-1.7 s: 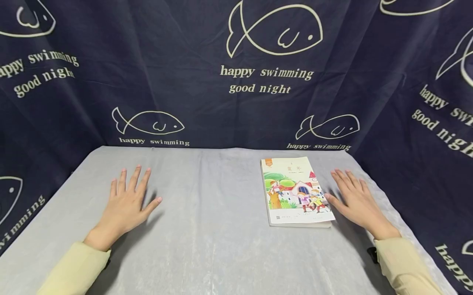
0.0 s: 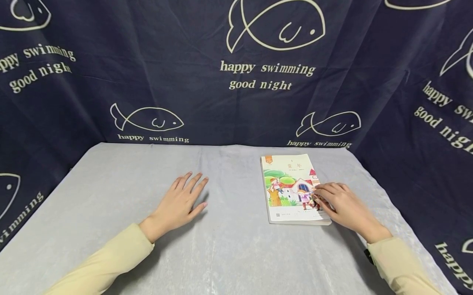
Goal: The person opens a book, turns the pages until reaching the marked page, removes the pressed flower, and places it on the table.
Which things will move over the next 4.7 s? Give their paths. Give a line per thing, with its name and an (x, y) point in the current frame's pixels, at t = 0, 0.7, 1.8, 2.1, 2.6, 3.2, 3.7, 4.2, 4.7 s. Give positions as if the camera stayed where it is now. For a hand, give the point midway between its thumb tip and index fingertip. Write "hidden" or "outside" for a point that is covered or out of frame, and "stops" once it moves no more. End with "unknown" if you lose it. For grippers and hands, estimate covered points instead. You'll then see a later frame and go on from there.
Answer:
illustrated paperback book: (295, 188) (295, 188) (294, 187) (294, 186) (293, 185) (289, 184) (287, 185) stops
left hand: (210, 192) (221, 194) (234, 202) (235, 200) (239, 199) (249, 195) (260, 186) (274, 183) (274, 186)
right hand: (321, 197) (315, 213) (326, 205) (330, 196) (325, 184) (309, 182) (296, 184) (286, 188) (282, 192)

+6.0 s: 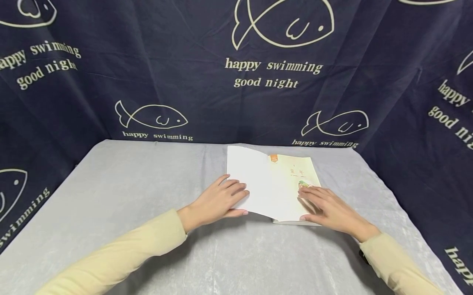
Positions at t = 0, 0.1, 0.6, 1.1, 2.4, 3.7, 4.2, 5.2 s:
left hand: (252, 203) (250, 204) (248, 210) (247, 212) (249, 213) (267, 211) (275, 214) (288, 214)
right hand: (305, 208) (306, 209) (311, 214) (315, 214) (325, 216) (327, 215) (324, 210) (326, 193)

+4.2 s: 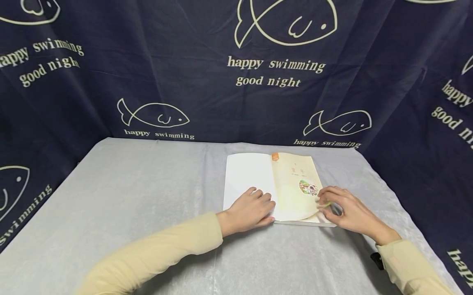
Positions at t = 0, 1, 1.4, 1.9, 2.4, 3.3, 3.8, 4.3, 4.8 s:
left hand: (276, 213) (289, 214) (290, 209) (297, 203) (297, 200) (288, 199) (284, 202) (283, 205) (282, 207)
right hand: (326, 210) (328, 192) (327, 190) (328, 182) (324, 187) (321, 209) (322, 217) (324, 219) (330, 212)

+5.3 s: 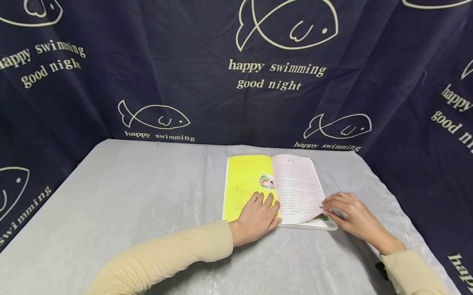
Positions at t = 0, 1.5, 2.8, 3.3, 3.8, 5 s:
left hand: (283, 212) (293, 208) (297, 212) unknown
right hand: (328, 213) (334, 194) (323, 210) (321, 216) (325, 218) (331, 207)

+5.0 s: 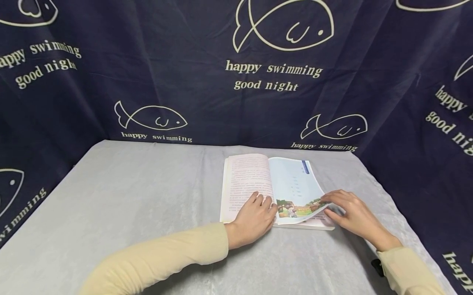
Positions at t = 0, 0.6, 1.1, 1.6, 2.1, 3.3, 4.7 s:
left hand: (278, 212) (282, 216) (284, 214) (284, 211) (293, 205) (289, 206) (282, 210)
right hand: (328, 207) (327, 197) (327, 194) (329, 191) (331, 190) (320, 212) (325, 213)

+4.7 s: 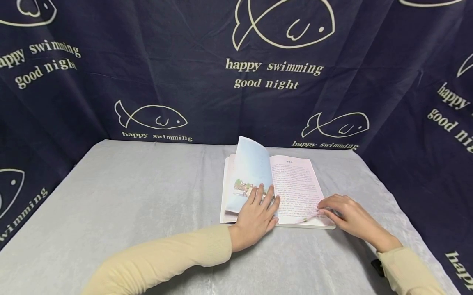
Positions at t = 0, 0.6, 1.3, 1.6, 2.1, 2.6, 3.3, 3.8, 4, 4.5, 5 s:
left hand: (283, 209) (282, 210) (283, 211) (284, 211) (285, 210) (289, 201) (294, 197) (294, 198) (291, 197) (287, 201) (285, 206)
right hand: (326, 211) (328, 208) (328, 200) (329, 196) (329, 192) (332, 189) (324, 204) (320, 212) (320, 215) (322, 217) (327, 216)

